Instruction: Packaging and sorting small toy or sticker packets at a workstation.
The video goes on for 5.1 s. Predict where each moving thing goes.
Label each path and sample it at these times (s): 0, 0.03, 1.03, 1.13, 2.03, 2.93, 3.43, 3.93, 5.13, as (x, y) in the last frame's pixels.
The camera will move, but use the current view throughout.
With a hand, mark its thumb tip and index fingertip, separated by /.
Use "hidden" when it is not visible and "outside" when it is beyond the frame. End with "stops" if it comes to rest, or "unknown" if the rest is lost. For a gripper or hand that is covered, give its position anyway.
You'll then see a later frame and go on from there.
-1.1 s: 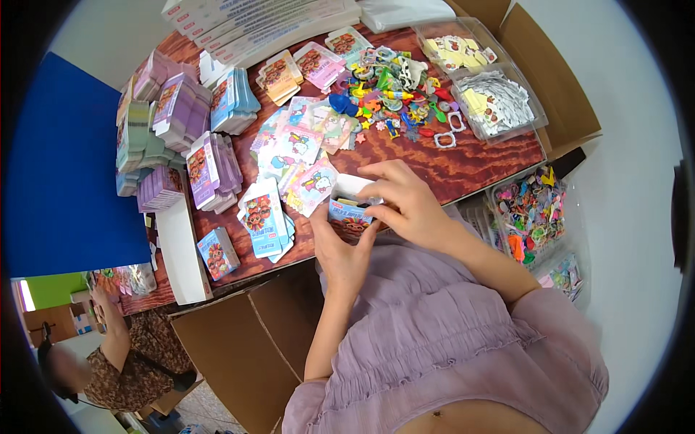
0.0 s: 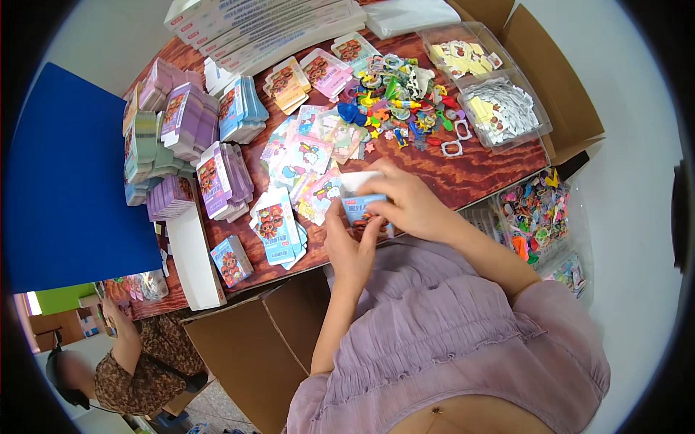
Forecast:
small blue cartoon toy box: (365, 213) (369, 210) (382, 221) (381, 220) (381, 225) (384, 232) (384, 225) (383, 228) (224, 261)
left hand: (375, 219)/(339, 198) (374, 219)/(340, 197) (374, 232)/(349, 202) (373, 232)/(347, 202) (373, 233)/(353, 208) (375, 239)/(355, 202) (376, 235)/(363, 202) (376, 237)/(365, 206) (245, 260)/(202, 258)
right hand: (374, 212)/(363, 195) (375, 206)/(365, 186) (383, 202)/(381, 193) (382, 200)/(380, 189) (388, 206)/(384, 204) (390, 207)/(387, 202) (399, 204)/(389, 190) (402, 203)/(396, 199) (283, 224)/(270, 212)

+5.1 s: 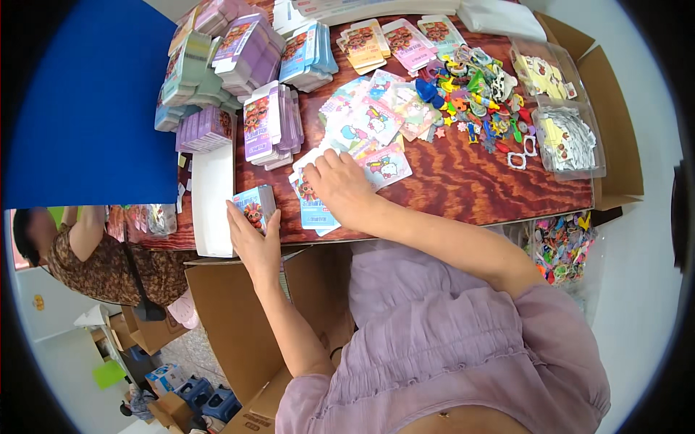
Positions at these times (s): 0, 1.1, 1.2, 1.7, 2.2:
blue cartoon carton blank: (315, 195) (414, 210) (416, 210) (422, 219) (426, 231)
left hand: (272, 215)/(227, 202) (388, 214)/(383, 192) (392, 219)/(381, 191) (403, 226)/(394, 194) (408, 234)/(396, 198)
right hand: (326, 186)/(315, 170) (421, 192)/(416, 187) (424, 189)/(423, 180) (428, 198)/(428, 187) (432, 204)/(433, 200)

